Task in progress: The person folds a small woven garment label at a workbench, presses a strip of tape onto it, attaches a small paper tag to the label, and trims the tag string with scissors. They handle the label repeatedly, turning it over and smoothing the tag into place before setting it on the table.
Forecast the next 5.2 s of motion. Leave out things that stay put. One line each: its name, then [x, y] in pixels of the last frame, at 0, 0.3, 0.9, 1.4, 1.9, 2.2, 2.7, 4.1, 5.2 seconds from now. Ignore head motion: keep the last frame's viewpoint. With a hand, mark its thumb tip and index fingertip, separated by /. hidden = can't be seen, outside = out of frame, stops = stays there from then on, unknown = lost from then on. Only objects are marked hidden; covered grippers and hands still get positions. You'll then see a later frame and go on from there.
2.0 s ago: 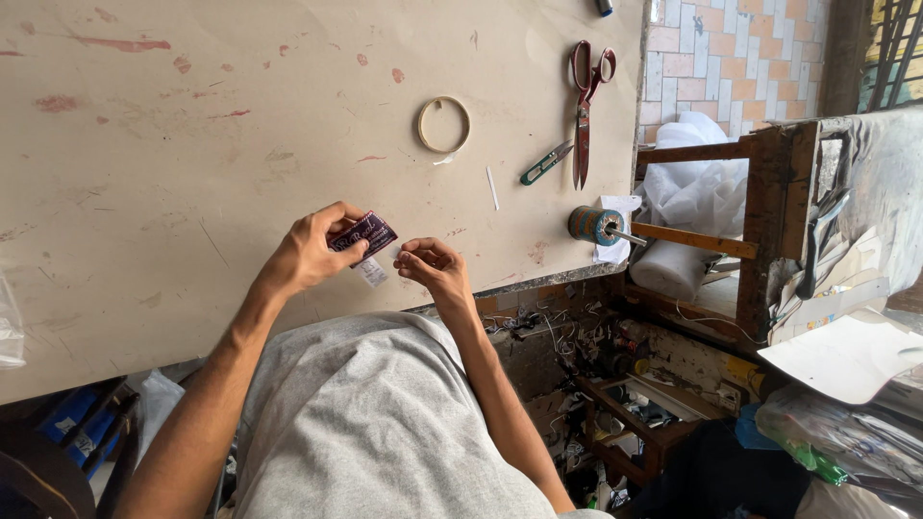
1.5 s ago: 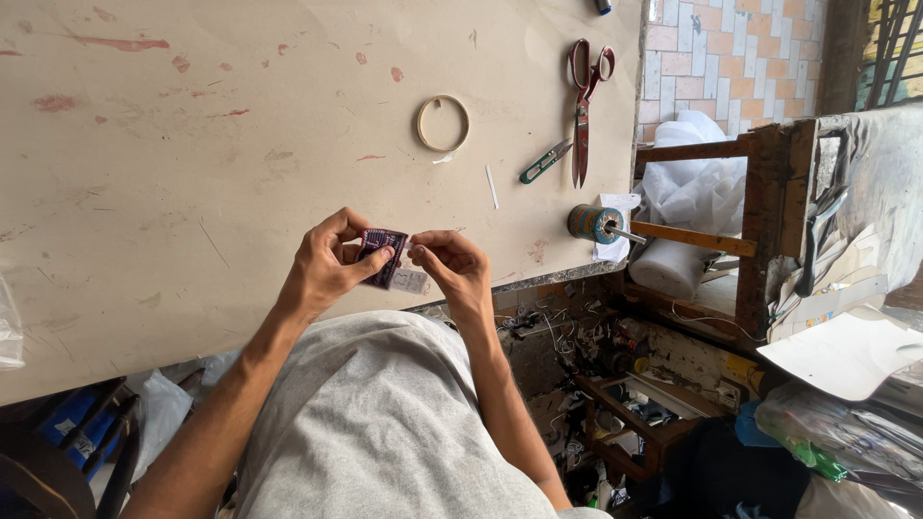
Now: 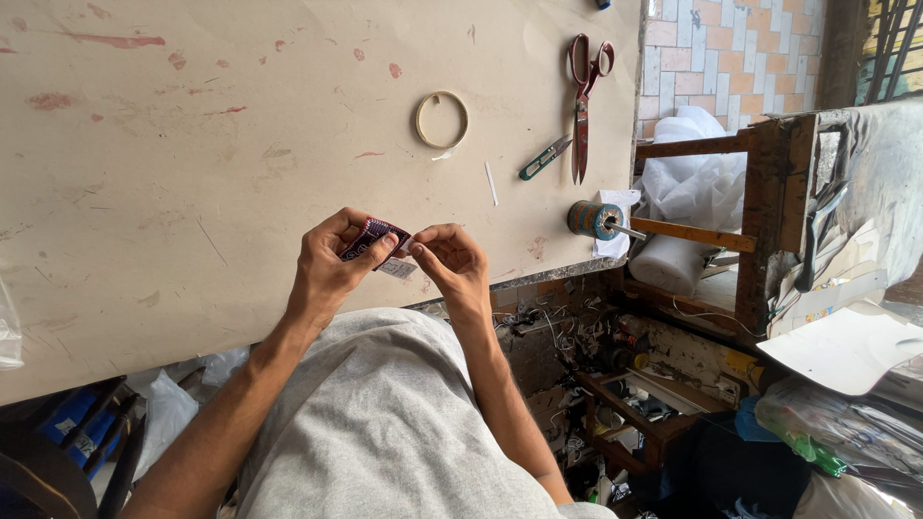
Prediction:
maroon woven label with white care tag: [376, 242] [376, 242] [376, 241] [376, 239] [375, 242] [383, 255] [389, 277] [392, 292] [389, 293]
tiny white size tag: [407, 247] [408, 245] [410, 242] [408, 241] [409, 242] hidden hidden [432, 306] hidden
left hand: [390, 240]/[384, 236] [392, 242]/[386, 237] [390, 239]/[384, 235] [392, 239]/[384, 236] [392, 241]/[380, 240] [399, 259]/[385, 250] [400, 328]/[409, 303] [406, 333]/[394, 339] [416, 339]/[405, 326]
right hand: [415, 251]/[419, 242] [417, 248]/[422, 240] [419, 247]/[423, 238] [418, 245]/[422, 236] [409, 253]/[423, 235] [410, 265]/[429, 245] [414, 305]/[425, 304] [421, 307]/[457, 296] [400, 335]/[447, 291]

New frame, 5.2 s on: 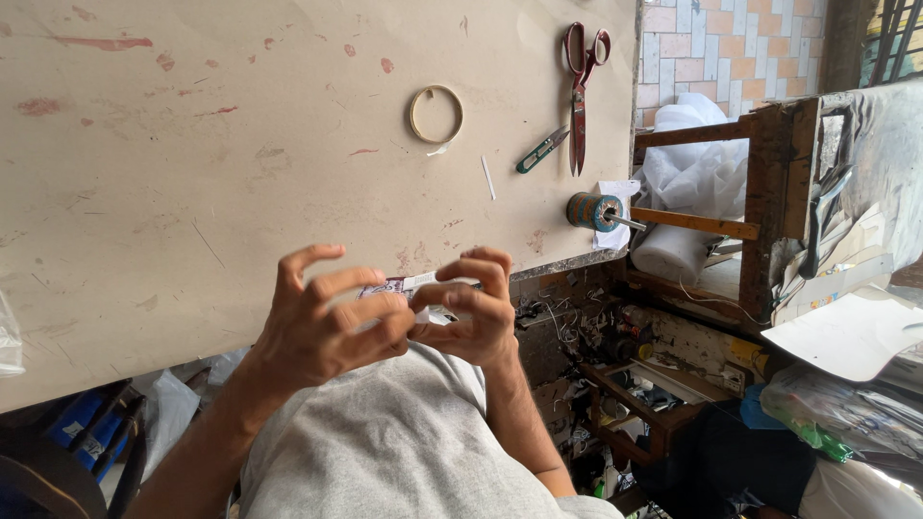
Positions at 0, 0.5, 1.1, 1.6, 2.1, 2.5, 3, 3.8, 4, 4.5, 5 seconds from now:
maroon woven label with white care tag: [387, 290] [377, 276] [367, 253] [371, 250] [375, 237] [378, 254] [385, 267] [389, 266] [390, 265] [393, 272] [385, 277]
tiny white size tag: hidden hidden [381, 219] [389, 223] [405, 253] [408, 265] [422, 273] [418, 281] [419, 283] [423, 288] [426, 267]
left hand: [415, 335]/[404, 322] [378, 254]/[376, 245] [373, 219]/[364, 211] [363, 226]/[355, 195] [373, 270]/[383, 259] [386, 287]/[395, 277] [397, 312]/[400, 301] [399, 304]/[399, 312] [398, 306]/[399, 312] [404, 314]/[402, 320] [405, 298]/[387, 257]
right hand: [399, 331]/[445, 286] [389, 290]/[393, 237] [381, 273]/[386, 243] [379, 274]/[391, 243] [401, 271]/[418, 241] [415, 280]/[420, 266] [428, 279]/[434, 269] [426, 293]/[430, 288] [421, 298]/[429, 289] [418, 298]/[428, 295] [420, 291]/[429, 281]

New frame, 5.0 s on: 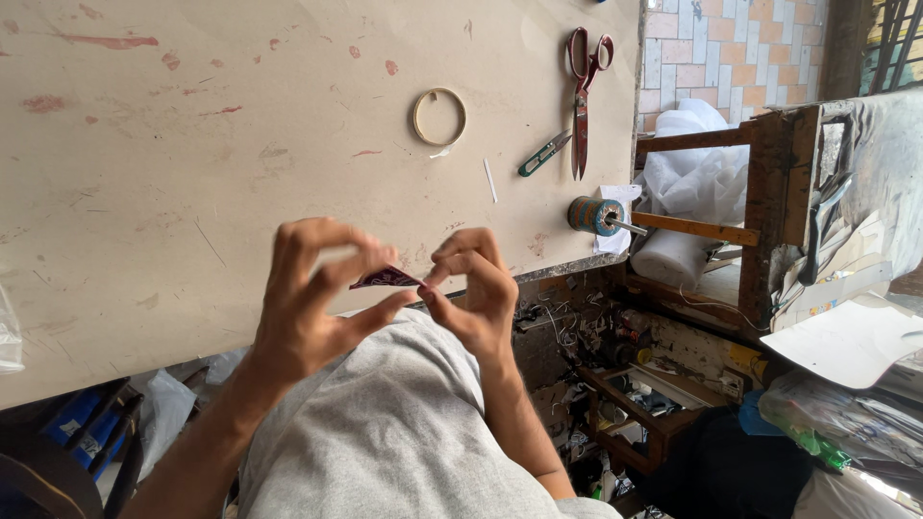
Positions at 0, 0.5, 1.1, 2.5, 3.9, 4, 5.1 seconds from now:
maroon woven label with white care tag: [387, 278] [390, 270] [387, 268] [389, 265] [390, 264] [387, 261] [371, 232]
tiny white size tag: [427, 269] [430, 249] [424, 252] [424, 250] [421, 255] hidden hidden
left hand: [406, 300]/[390, 259] [389, 257]/[387, 250] [387, 254]/[382, 248] [391, 258]/[382, 250] [394, 259]/[384, 248] [399, 262]/[389, 244] [380, 242]/[375, 219]
right hand: [421, 293]/[430, 283] [435, 255]/[429, 250] [427, 259]/[422, 250] [427, 257]/[421, 249] [424, 259]/[419, 254] [424, 260]/[419, 255] [408, 238]/[409, 211]

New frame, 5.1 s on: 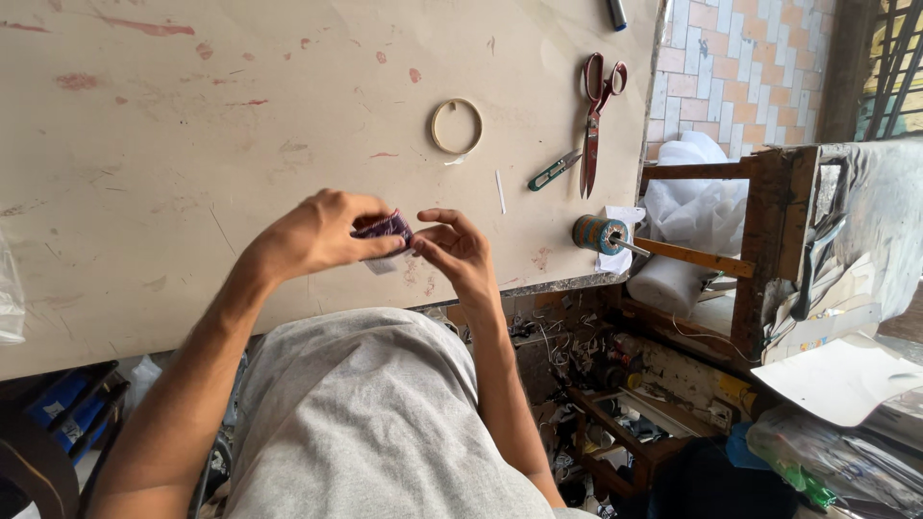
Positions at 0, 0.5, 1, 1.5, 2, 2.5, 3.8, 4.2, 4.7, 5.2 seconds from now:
maroon woven label with white care tag: [382, 234] [387, 203] stops
thin tape roll: [456, 127] [456, 127] [456, 127] [456, 127] [461, 134] [430, 219] [433, 238] [430, 236] [419, 246] [414, 244]
small white tape piece: [454, 163] [454, 163] [454, 163] [454, 163] [460, 168] [463, 201] [466, 214] [470, 210] [476, 215] [482, 219]
left hand: [390, 244]/[387, 222] [351, 233]/[355, 215] [369, 222]/[364, 205] [362, 217]/[362, 196] [352, 196]/[362, 189] [423, 231]/[428, 200] [434, 252]/[432, 245] [428, 253]/[428, 247] [426, 260]/[426, 253] [419, 259]/[418, 255]
right hand: [417, 243]/[420, 217] [465, 223]/[472, 215] [410, 219]/[413, 197] [411, 223]/[413, 189] [458, 173]/[465, 162] [467, 216]/[459, 208] [468, 238]/[477, 202] [461, 237]/[462, 204] [458, 255]/[448, 230] [489, 223]/[496, 207]

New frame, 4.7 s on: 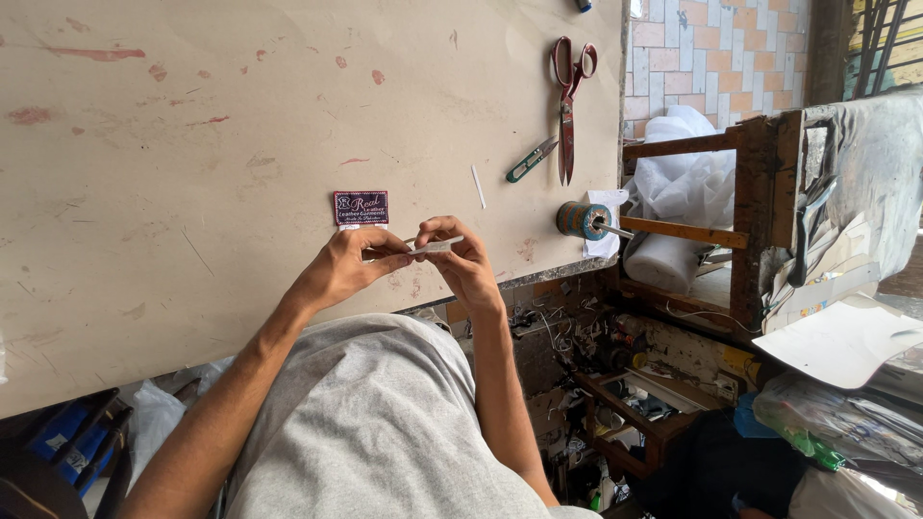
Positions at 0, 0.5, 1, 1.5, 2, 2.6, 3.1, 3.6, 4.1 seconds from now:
thin tape roll: [395, 248] [391, 247] [382, 245] [382, 233] [382, 237] [380, 260] [475, 83] [435, 110] [435, 110]
small white tape piece: [451, 211] [458, 214] [443, 212] [443, 212] [443, 212] [443, 212] [442, 211] [431, 251] [421, 265]
left hand: [408, 262]/[408, 254] [401, 262]/[400, 257] [393, 258]/[394, 252] [386, 240]/[389, 214] [378, 230]/[377, 201] [362, 233]/[352, 201] [347, 238]/[352, 232] [409, 255]/[425, 254] [406, 271]/[412, 251]
right hand: [439, 253]/[427, 229] [469, 217]/[474, 201] [462, 221]/[458, 196] [379, 276]/[383, 251] [381, 278]/[381, 267] [404, 296]/[403, 283] [442, 214]/[448, 198] [435, 258]/[442, 258] [422, 279]/[431, 279]

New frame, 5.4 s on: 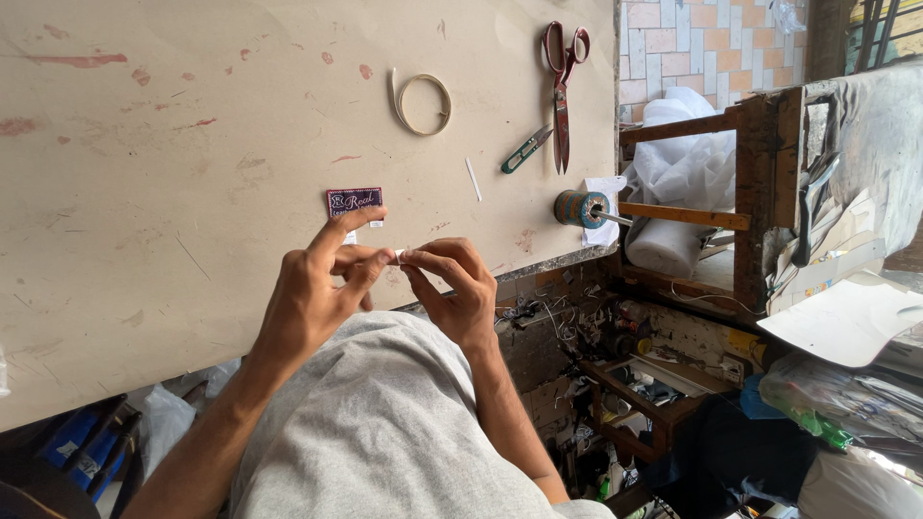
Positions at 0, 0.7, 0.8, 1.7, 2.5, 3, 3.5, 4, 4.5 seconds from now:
small white tape piece: [398, 257] [400, 257] [402, 253] [395, 263] [393, 266] [397, 257] [388, 260] [374, 271] [363, 269]
left hand: [389, 261]/[380, 214] [393, 260]/[394, 254] [393, 257]/[391, 251] [385, 269]/[382, 260] [386, 268]/[390, 268] [384, 259]/[387, 252] [381, 260]/[375, 259] [366, 271]/[364, 268] [348, 266]/[356, 266]
right hand: [405, 268]/[408, 254] [409, 278]/[423, 247] [406, 274]/[413, 249] [400, 274]/[398, 262] [398, 273]/[400, 262] [414, 261]/[404, 266] [407, 272]/[395, 267] [383, 277]/[381, 277] [372, 273]/[365, 278]

